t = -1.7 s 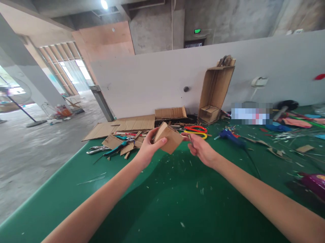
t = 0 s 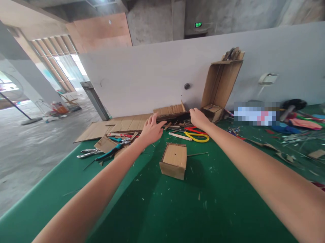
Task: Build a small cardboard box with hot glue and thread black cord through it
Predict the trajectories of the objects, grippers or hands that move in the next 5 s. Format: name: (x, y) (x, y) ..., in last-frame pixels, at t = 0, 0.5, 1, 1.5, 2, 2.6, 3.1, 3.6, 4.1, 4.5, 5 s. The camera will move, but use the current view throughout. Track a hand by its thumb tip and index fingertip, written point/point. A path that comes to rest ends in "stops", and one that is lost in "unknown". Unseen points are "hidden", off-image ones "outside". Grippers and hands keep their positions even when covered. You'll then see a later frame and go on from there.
bundle of black cord: (176, 117) (180, 118) (191, 96) (245, 60) (215, 50) (246, 55) (190, 90) (177, 109) hidden hidden (246, 134)
left hand: (161, 130)/(166, 123) (161, 121)/(164, 118) (163, 120)/(163, 118) (168, 110)/(166, 104) (169, 102)/(171, 102) (153, 122)/(155, 118) (176, 90)/(176, 94) (161, 110)/(157, 111) (184, 125)/(182, 118) (166, 118)/(170, 123) (135, 108)/(139, 111)
right hand: (190, 117)/(190, 114) (184, 122)/(185, 118) (192, 104)/(190, 97) (218, 74)/(225, 76) (196, 69)/(202, 72) (223, 68)/(230, 71) (179, 101)/(178, 101) (190, 120)/(183, 112) (186, 127)/(181, 108) (198, 117)/(193, 108) (207, 109)/(211, 106)

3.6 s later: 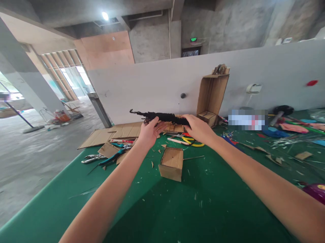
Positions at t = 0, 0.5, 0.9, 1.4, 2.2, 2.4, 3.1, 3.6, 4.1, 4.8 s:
bundle of black cord: (168, 118) (181, 135) (199, 139) (205, 132) (227, 131) (227, 132) (208, 143) (217, 141) (221, 131) hidden
left hand: (159, 117)/(156, 118) (179, 130)/(177, 125) (164, 125)/(167, 129) (138, 116)/(141, 119) (142, 119)/(148, 119) (147, 123)/(150, 119) (175, 129)/(175, 131) (167, 125)/(165, 128) (157, 120)/(150, 126) (159, 121)/(158, 125)
right hand: (185, 126)/(180, 118) (180, 132)/(176, 116) (191, 123)/(187, 116) (198, 117)/(202, 113) (240, 88)/(226, 105) (244, 87)/(228, 103) (188, 119)/(188, 118) (200, 112)/(200, 113) (210, 109)/(213, 103) (224, 92)/(225, 92)

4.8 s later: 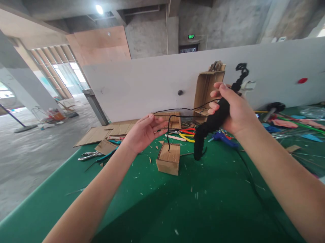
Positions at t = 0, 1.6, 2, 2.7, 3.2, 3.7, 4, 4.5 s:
bundle of black cord: (217, 118) (155, 143) (142, 129) (158, 130) (149, 127) (134, 124) (145, 122) (162, 131)
left hand: (156, 116)/(155, 120) (153, 114)/(149, 117) (150, 108)/(147, 110) (158, 125)/(166, 110) (151, 120)/(156, 110) (133, 113)/(134, 107) (144, 120)/(154, 109) (158, 136)/(171, 121)

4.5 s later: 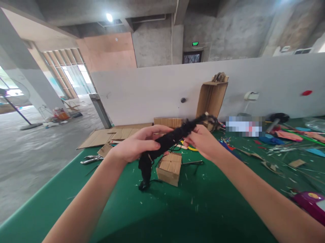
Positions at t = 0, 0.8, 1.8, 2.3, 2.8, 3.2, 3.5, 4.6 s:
bundle of black cord: (165, 142) (147, 136) (142, 134) (144, 133) (137, 136) (140, 136) (139, 137) (135, 138)
left hand: (162, 148)/(175, 133) (150, 125)/(159, 126) (145, 128)/(150, 130) (152, 132)/(153, 126) (146, 120)/(143, 122) (138, 113)/(151, 125) (125, 109)/(151, 123) (117, 114)/(145, 118)
right hand: (178, 129)/(179, 137) (209, 117)/(207, 123) (239, 104)/(234, 105) (238, 105)/(233, 107) (246, 107)/(241, 113) (228, 116)/(227, 122) (238, 110)/(235, 113) (235, 120)/(233, 125)

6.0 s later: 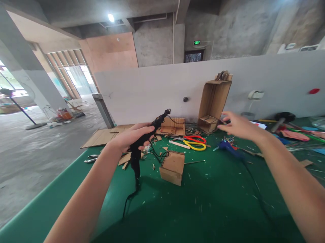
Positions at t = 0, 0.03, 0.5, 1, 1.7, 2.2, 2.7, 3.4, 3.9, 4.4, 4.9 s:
bundle of black cord: (141, 141) (141, 141) (156, 152) (142, 136) (148, 136) (146, 137) (143, 132) (139, 135) (133, 137) (129, 132) (124, 127)
left hand: (155, 129)/(156, 133) (156, 128)/(157, 133) (172, 136)/(174, 132) (142, 119)/(150, 114) (152, 122)/(148, 117) (156, 129)/(158, 119) (151, 120)/(151, 117) (147, 125)/(144, 119) (146, 125)/(141, 119) (140, 124)/(137, 115) (123, 108)/(126, 109)
right hand: (217, 125)/(219, 115) (214, 127)/(215, 117) (166, 148)/(168, 152) (189, 128)/(192, 134) (211, 114)/(211, 118) (225, 107)/(224, 110) (231, 105)/(229, 107) (220, 117)/(220, 120) (228, 116)/(230, 119) (235, 116)/(235, 120) (234, 120)/(233, 123)

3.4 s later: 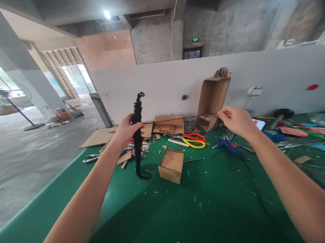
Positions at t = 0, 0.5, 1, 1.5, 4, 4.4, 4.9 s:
bundle of black cord: (137, 134) (131, 136) (127, 131) (122, 126) (153, 125) (123, 112) (122, 88)
left hand: (144, 124)/(141, 118) (144, 123)/(139, 118) (138, 123)/(134, 114) (119, 106)/(123, 107) (157, 126)/(155, 113) (141, 115)/(139, 117) (146, 89)/(136, 92)
right hand: (219, 114)/(219, 117) (227, 113)/(228, 117) (234, 113)/(234, 117) (232, 117)/(232, 120) (237, 99)/(231, 106) (229, 97)/(222, 95) (180, 101)/(177, 101)

